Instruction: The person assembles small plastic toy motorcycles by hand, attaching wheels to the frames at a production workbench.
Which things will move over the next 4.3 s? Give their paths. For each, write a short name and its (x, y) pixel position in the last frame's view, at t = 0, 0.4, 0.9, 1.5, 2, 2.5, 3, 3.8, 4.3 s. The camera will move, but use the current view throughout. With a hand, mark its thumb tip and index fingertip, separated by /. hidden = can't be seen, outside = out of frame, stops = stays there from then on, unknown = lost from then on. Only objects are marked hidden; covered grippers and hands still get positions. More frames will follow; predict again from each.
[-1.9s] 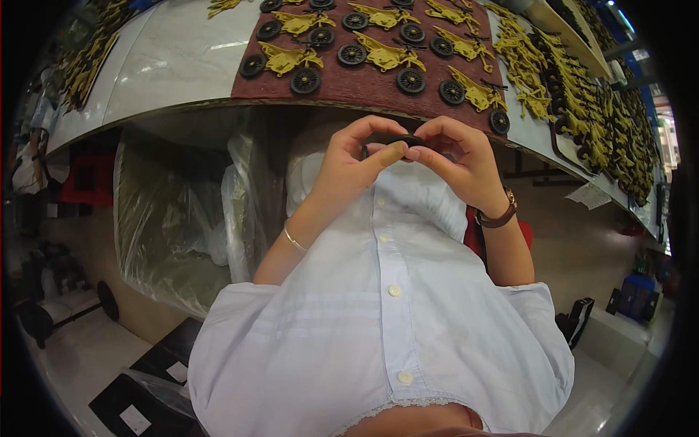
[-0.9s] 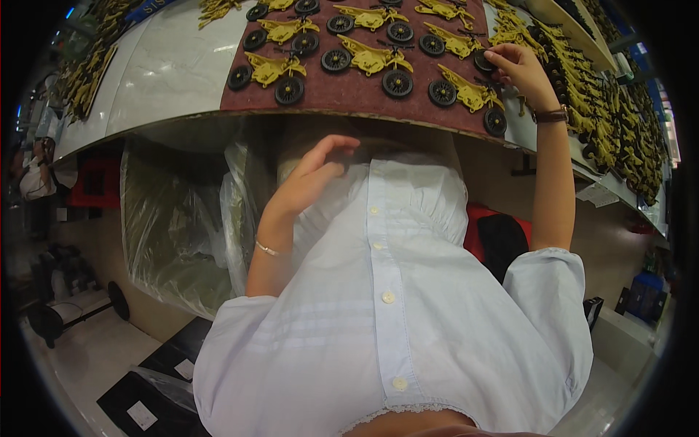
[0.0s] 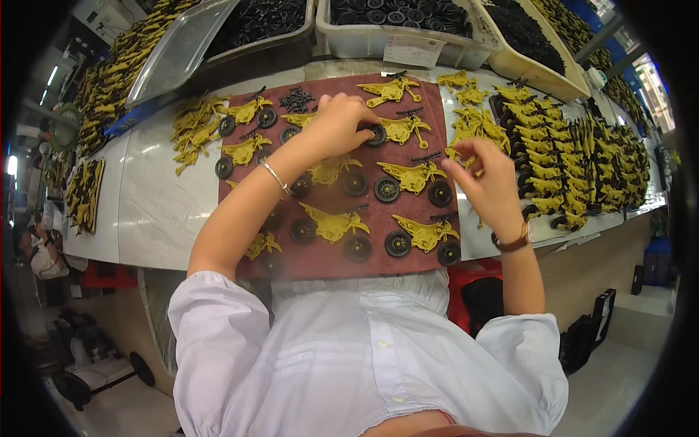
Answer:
black toy wheel: hidden hidden hidden hidden (399, 37) (417, 93) stops
black toy wheel: hidden hidden hidden hidden (382, 60) (360, 82) (366, 73) (377, 101) (375, 101)
black toy wheel: hidden hidden hidden hidden (385, 59) (379, 68) (374, 76) (429, 131) (428, 145)
left hand: (369, 136)/(374, 123) (371, 135)/(374, 120) (368, 144)/(373, 136) (383, 59)/(385, 58) (378, 34)/(393, 42) (362, 83)/(361, 69) (368, 74)/(364, 66) (369, 98)/(366, 95) (368, 93)/(363, 87)
right hand: (449, 164)/(460, 152) (427, 14)/(436, 8) (434, 36)/(442, 29) (449, 8)/(453, 10) (398, 32)/(403, 29) (421, 92)/(418, 75) (410, 84)/(414, 76) (436, 125)/(431, 121) (428, 141)/(425, 135)

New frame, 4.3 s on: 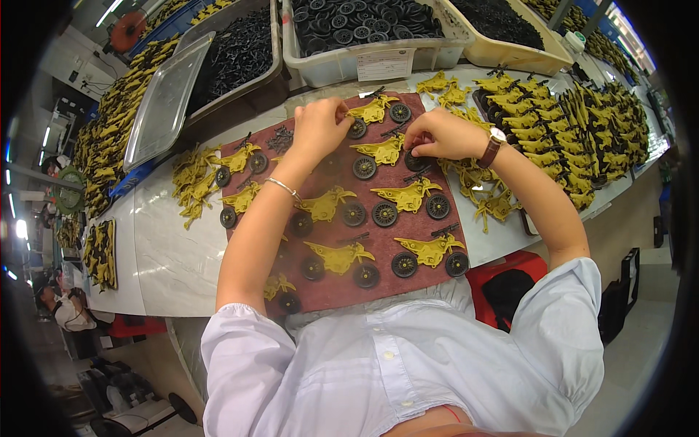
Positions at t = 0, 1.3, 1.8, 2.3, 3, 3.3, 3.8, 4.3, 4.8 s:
bunch of small black plastic pegs: (280, 139) (278, 138) (293, 101) hidden hidden hidden hidden hidden (247, 175)
left hand: (348, 120)/(342, 115) (199, 188)/(198, 185) (201, 187)/(200, 185) (212, 171)/(211, 165) (225, 167)/(226, 157) (230, 175)/(227, 168) (240, 187)/(235, 166) (232, 177)/(228, 162) (250, 182)/(247, 175)
right hand: (416, 156)/(412, 150) (290, 147)/(283, 135) (289, 92)/(285, 92) (274, 117)/(270, 113) (226, 156)/(231, 155) (237, 167)/(234, 162) (250, 163)/(249, 161) (223, 155)/(235, 157) (226, 148)/(236, 165)

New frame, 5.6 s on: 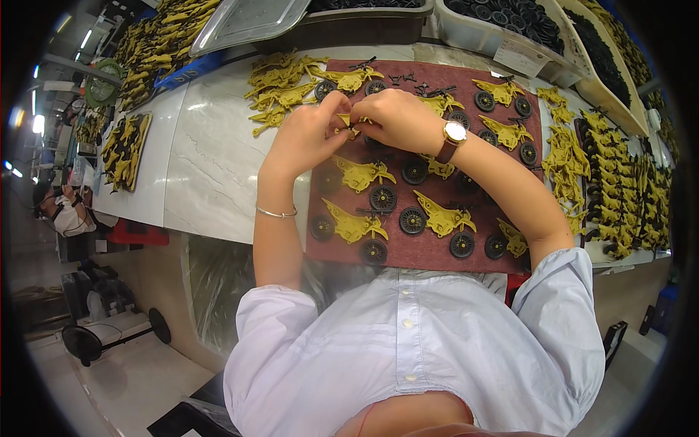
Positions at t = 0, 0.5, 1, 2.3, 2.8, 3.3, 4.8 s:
left hand: (347, 134)/(345, 110) (322, 130)/(333, 114) (329, 136)/(337, 126) (358, 169)/(352, 160) (339, 200)/(344, 182) (340, 204)/(343, 183) (334, 192)/(340, 180)
right hand: (362, 131)/(358, 121) (357, 139)/(353, 132) (358, 137)/(357, 136) (368, 132)/(366, 150) (362, 190)/(359, 185) (359, 200)/(357, 191) (361, 192)/(358, 186)

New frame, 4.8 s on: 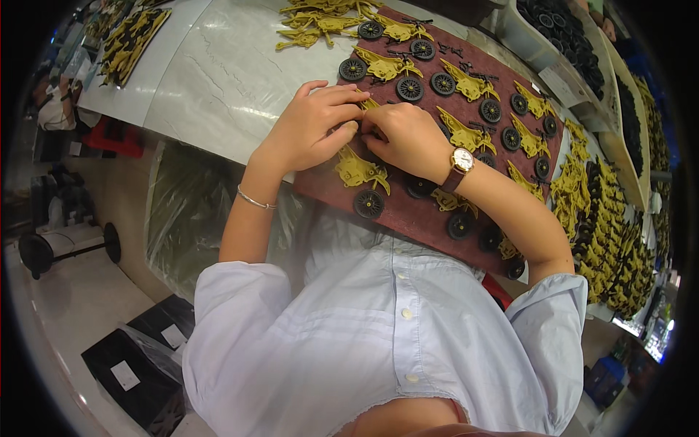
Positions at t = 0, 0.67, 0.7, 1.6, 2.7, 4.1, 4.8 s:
left hand: (348, 127)/(357, 118) (354, 134)/(363, 120) (355, 135)/(363, 120) (427, 177)/(430, 161) (354, 188)/(350, 176) (336, 186)/(344, 164) (338, 192)/(345, 165)
right hand: (374, 139)/(372, 132) (374, 139)/(379, 133) (373, 139)/(379, 133) (441, 101)/(406, 125) (366, 191)/(370, 182) (351, 192)/(354, 190) (355, 200)/(356, 199)

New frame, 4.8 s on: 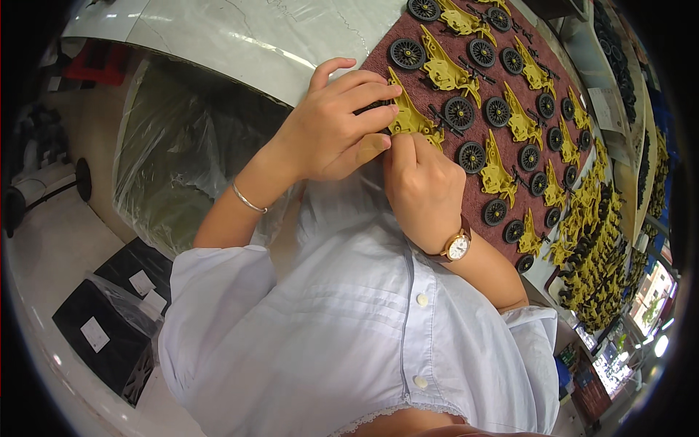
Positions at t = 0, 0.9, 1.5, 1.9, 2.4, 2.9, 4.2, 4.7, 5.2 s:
bunch of small black plastic pegs: hidden (501, 200) (519, 218) (522, 223) (525, 229) (528, 235) hidden hidden hidden
small black plastic peg: hidden hidden hidden hidden hidden hidden (517, 266) (518, 250) (513, 249)
left hand: (390, 147)/(392, 114) (474, 197)/(494, 183) (513, 210)/(519, 202) (478, 191)/(491, 185) (463, 194)/(491, 174) (490, 207)/(515, 197) (505, 268)/(520, 263) (494, 266)/(526, 240) (496, 265)/(525, 238)
right hand: (395, 158)/(400, 158) (550, 154)/(482, 125) (551, 180)/(511, 163) (494, 207)/(502, 196) (477, 201)/(484, 194) (533, 209)/(526, 189) (514, 272)/(523, 260) (519, 260)/(526, 256) (514, 261)/(519, 258)

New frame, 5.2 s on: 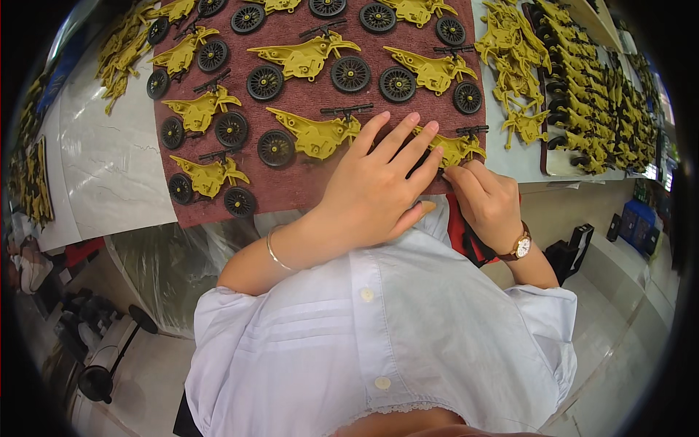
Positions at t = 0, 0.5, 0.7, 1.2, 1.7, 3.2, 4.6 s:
bunch of small black plastic pegs: hidden (469, 159) (439, 135) hidden hidden hidden hidden
small black plastic peg: hidden hidden hidden (334, 82) (292, 86) hidden hidden
left hand: (424, 206)/(438, 153) (434, 170)/(445, 143) (415, 150)/(424, 121) (316, 92)/(314, 86) (269, 88)/(293, 70) (430, 129)/(430, 103) (431, 130)/(422, 74)
right hand: (455, 181)/(455, 176) (503, 89)/(429, 79) (472, 50)/(382, 45) (351, 63)/(319, 52) (306, 85)/(286, 63) (469, 25)/(394, 25) (444, 101)/(442, 93)

